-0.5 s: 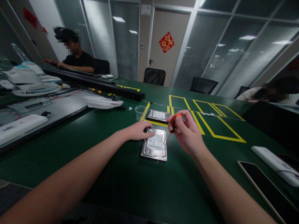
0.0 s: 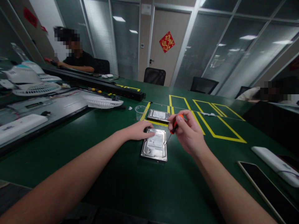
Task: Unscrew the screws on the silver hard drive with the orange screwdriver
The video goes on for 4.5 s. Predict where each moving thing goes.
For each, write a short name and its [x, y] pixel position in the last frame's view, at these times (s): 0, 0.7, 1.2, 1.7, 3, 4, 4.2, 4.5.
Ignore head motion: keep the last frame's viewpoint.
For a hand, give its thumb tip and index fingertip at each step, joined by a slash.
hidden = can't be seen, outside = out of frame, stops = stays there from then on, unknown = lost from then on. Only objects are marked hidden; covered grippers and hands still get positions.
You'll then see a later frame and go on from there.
right hand: [178, 117]/[179, 117] [178, 116]/[177, 116] [177, 117]/[178, 118] [178, 117]/[178, 119] [181, 115]/[176, 114] [179, 116]/[177, 119] [179, 116]/[178, 116] [183, 114]/[175, 116]

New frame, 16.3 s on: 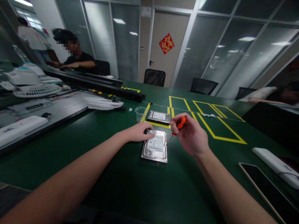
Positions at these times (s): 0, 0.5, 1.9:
right hand: [186, 115]/[177, 120] [181, 118]/[180, 120] [182, 120]/[181, 126]

